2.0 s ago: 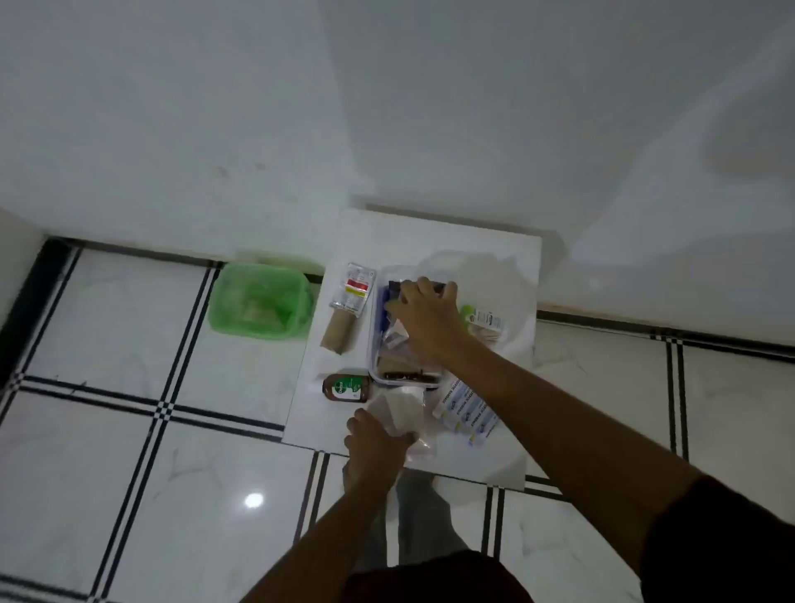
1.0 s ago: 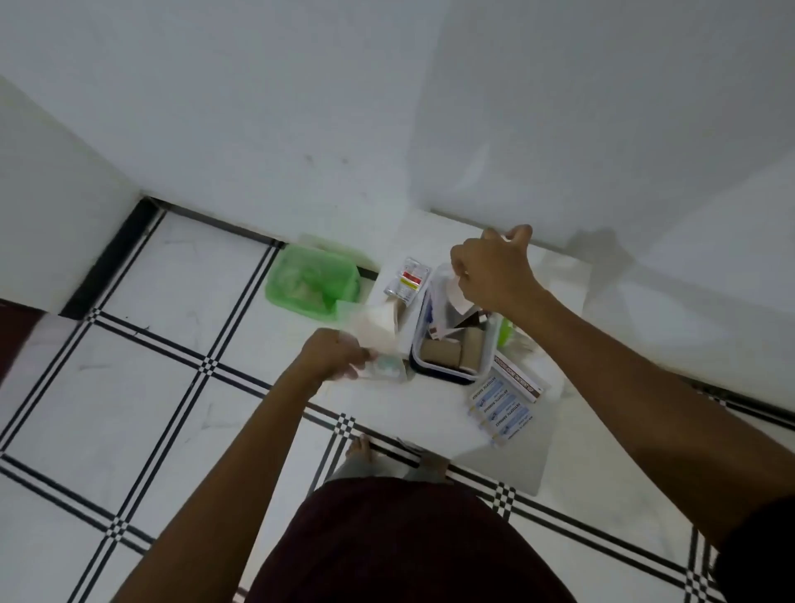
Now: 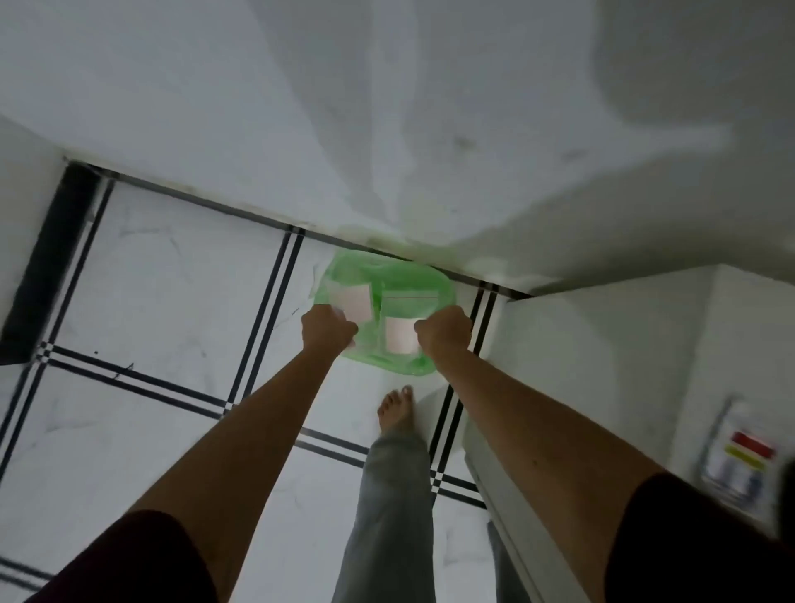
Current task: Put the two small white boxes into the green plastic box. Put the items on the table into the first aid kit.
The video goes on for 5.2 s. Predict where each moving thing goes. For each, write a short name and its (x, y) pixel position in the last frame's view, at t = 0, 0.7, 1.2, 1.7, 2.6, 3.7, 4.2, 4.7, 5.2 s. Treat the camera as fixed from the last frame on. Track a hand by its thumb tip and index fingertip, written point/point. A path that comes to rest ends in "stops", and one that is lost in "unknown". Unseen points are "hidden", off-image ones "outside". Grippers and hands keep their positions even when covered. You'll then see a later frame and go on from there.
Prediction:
small white box: (354, 302) (372, 299) (383, 297) stops
tan bandage roll: (705, 530) (705, 530) (705, 530) (705, 530) (705, 530) (705, 530) (718, 535) outside outside
left hand: (353, 329)/(349, 333) (411, 358)/(405, 336) outside outside outside outside outside/(733, 540) outside outside
right hand: (423, 330)/(430, 329) (461, 356)/(464, 341) outside outside outside outside outside outside outside

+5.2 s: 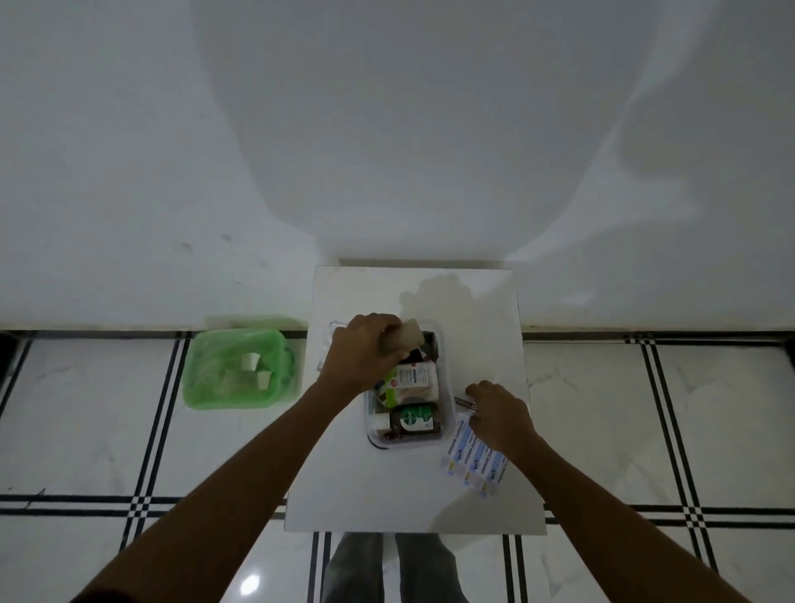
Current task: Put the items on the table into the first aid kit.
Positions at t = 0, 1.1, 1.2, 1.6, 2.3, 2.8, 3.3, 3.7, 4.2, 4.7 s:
long white and brown carton: (467, 403) (374, 382) (368, 382) (371, 375) (377, 369) stops
silver pill strip with red and yellow stripes: (330, 341) (330, 341) (330, 341) (341, 348) (335, 350) (410, 394) (418, 422) (410, 420) (410, 420) hidden
blue and white adhesive bandage strip: (477, 456) (477, 456) (477, 456) (477, 456) (477, 456) (472, 455) (484, 412) (434, 376) (396, 392) (402, 407)
left hand: (405, 351)/(397, 321) (320, 362)/(320, 352) (316, 360)/(317, 350) (337, 357)/(327, 346) (330, 353)/(331, 353) (395, 384)/(399, 384) (407, 404)/(431, 389) (381, 384)/(383, 373) (361, 382)/(370, 360) (389, 398)/(366, 375)
right hand: (475, 414)/(470, 395) (369, 378)/(386, 385) (371, 373)/(386, 383) (386, 424)/(388, 389) (462, 380)/(464, 359) (472, 459)/(480, 434) (504, 414)/(507, 406) (450, 352)/(452, 330) (423, 387)/(407, 382) (421, 414)/(421, 410)

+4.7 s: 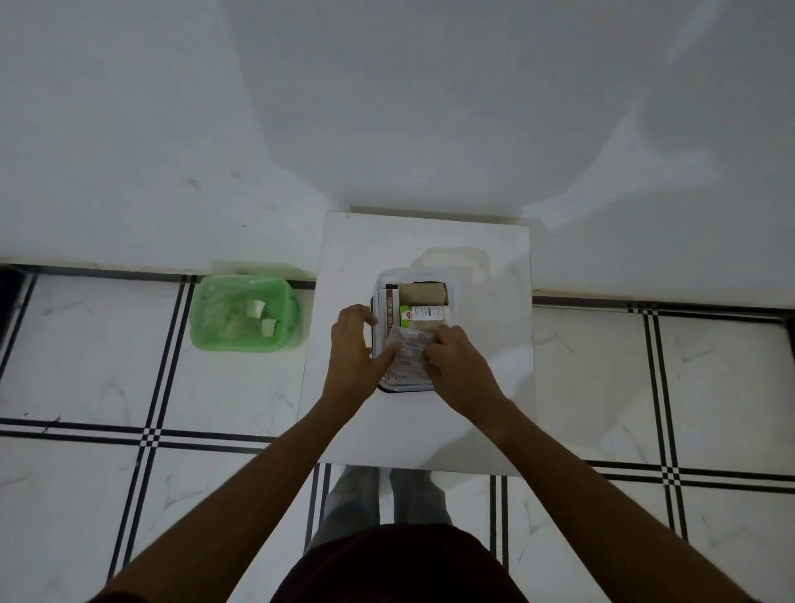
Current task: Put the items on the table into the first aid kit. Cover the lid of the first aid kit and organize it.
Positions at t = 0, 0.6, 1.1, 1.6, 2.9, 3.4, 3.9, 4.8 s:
blue and white adhesive bandage strip: (411, 352) (381, 337) (382, 345) hidden hidden hidden hidden hidden
clear plastic first aid container: (414, 331) (382, 312) (388, 321) (366, 318) (397, 323) (397, 325) (397, 326) hidden
black lid with first aid label: hidden (420, 356) (457, 329) (413, 319) (398, 320) (398, 322) stops
left hand: (398, 344)/(377, 321) (344, 330)/(346, 315) (349, 336)/(353, 323) (359, 315)/(357, 308) (363, 321)/(355, 300) (366, 336)/(364, 335) (355, 299)/(352, 324) (391, 296)/(367, 267)
right hand: (429, 361)/(428, 358) (431, 358)/(455, 369) (476, 342)/(482, 328) (370, 348)/(383, 326) (431, 318)/(434, 325) (433, 326)/(435, 324) (438, 298)/(437, 323) (397, 309)/(421, 271)

